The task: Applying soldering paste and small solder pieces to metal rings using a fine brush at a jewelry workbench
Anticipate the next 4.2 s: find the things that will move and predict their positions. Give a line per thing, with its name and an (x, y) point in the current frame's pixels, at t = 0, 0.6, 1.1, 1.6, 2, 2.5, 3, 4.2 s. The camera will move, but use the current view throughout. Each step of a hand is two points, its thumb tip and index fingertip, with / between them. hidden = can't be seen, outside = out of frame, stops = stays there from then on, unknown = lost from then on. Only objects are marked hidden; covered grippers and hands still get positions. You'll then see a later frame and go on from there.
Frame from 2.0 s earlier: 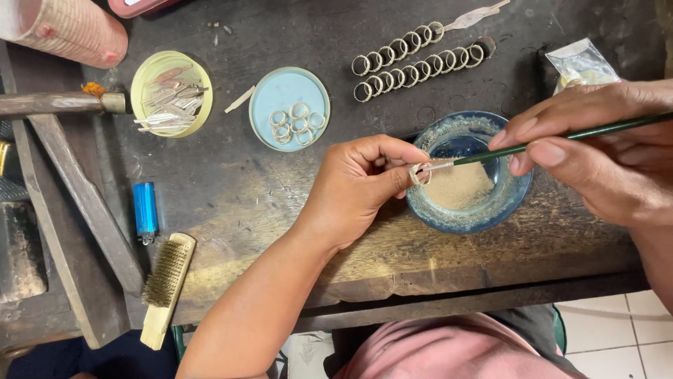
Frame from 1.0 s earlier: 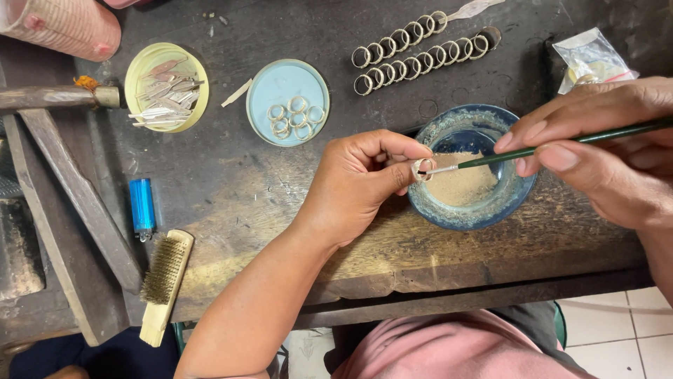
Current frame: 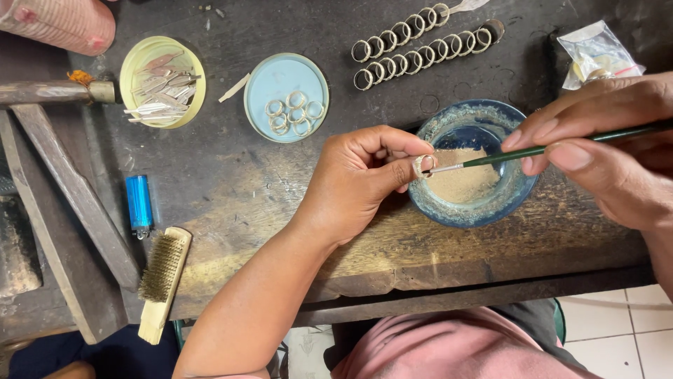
silver ring: (425, 166) (425, 167) (426, 167) (422, 159) (435, 142) stops
fine green-handled brush: (557, 145) (558, 141) (561, 141) (574, 133) (591, 119) (591, 135) (585, 143) (608, 118)
left hand: (431, 163)/(431, 156) (431, 163)/(430, 156) (430, 165)/(430, 157) (415, 152)/(432, 139) (428, 149)/(432, 139) (427, 147)/(432, 145) (427, 148)/(428, 150) (430, 147)/(432, 146)
right hand: (558, 144)/(531, 140) (554, 135)/(528, 141) (563, 136)/(543, 126) (592, 120)/(563, 127) (618, 102)/(573, 114) (583, 136)/(553, 130) (575, 143)/(550, 132) (596, 110)/(568, 110)

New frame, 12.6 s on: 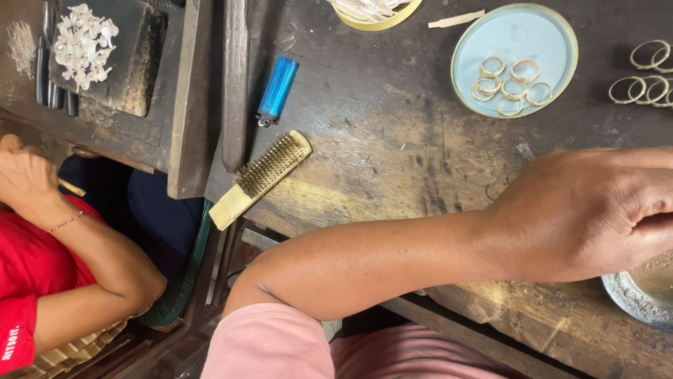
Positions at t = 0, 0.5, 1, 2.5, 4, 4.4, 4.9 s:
left hand: (671, 206)/(640, 228) outside/(661, 234) outside outside outside outside outside

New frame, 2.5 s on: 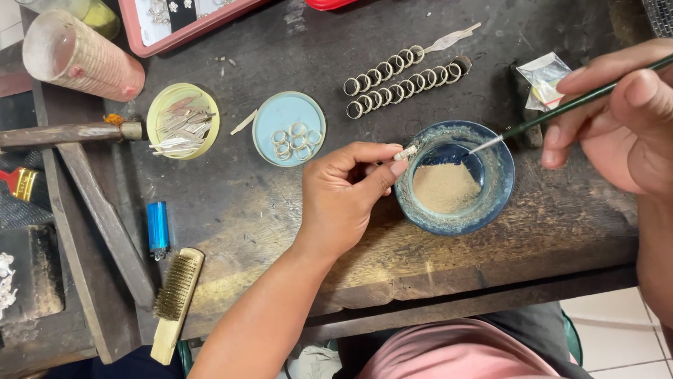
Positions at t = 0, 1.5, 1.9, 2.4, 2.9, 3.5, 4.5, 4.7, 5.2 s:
silver ring: (405, 154) (415, 159) (415, 163) (417, 166) (417, 164) (411, 166) (418, 161) stops
fine green-handled brush: (580, 101) (548, 147) (567, 130) (554, 130) (598, 229) (564, 154) (528, 97) stops
left hand: (403, 165)/(400, 151) (409, 165)/(409, 155) stops
right hand: (628, 87)/(563, 85) (524, 152)/(525, 139) (539, 144)/(535, 131) (499, 163)/(504, 165) (504, 228)/(499, 213) (547, 136)/(564, 161) (493, 109)/(488, 116) stops

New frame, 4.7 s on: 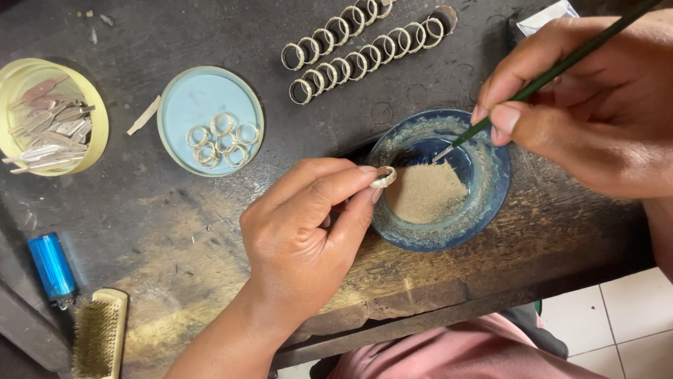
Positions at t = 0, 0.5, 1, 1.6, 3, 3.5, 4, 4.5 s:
silver ring: (384, 177) (384, 178) (385, 183) (387, 188) (378, 188) stops
fine green-handled brush: (543, 80) (544, 81) (560, 101) (542, 196) (540, 218) (524, 226) stops
left hand: (375, 178)/(376, 177) (376, 180)/(377, 175) (375, 191)/(380, 179) (374, 190)/(382, 182) (386, 200)/(377, 212) (388, 201)/(374, 220) stops
right hand: (492, 101)/(483, 107) (488, 101)/(481, 111) (517, 117)/(511, 114) (508, 203)/(500, 181) (526, 221)/(517, 214) (504, 222)/(496, 215) stops

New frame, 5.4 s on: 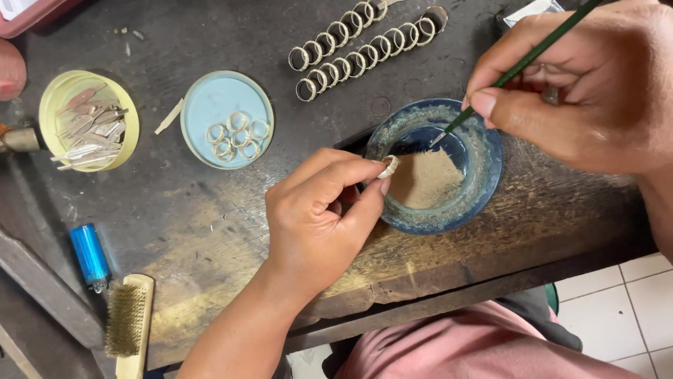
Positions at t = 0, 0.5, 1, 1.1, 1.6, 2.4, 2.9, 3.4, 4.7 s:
fine green-handled brush: (520, 66) (543, 109) (520, 179) (518, 178) (515, 180) (523, 184) (533, 132) (569, 118) hidden
left hand: (383, 175)/(386, 170) (387, 180)/(385, 180) (387, 180)/(384, 181) (387, 180)/(384, 180) (385, 180)/(382, 180) (387, 178)/(386, 178) (386, 178)/(387, 175) (384, 181)/(391, 179) (368, 163)/(371, 179)
right hand: (466, 89)/(471, 96) (492, 123)/(490, 113) (485, 178)/(476, 165) (488, 179)/(477, 165) (489, 177)/(478, 166) (492, 178)/(482, 168) (511, 142)/(499, 126) (537, 121)/(532, 104) unknown

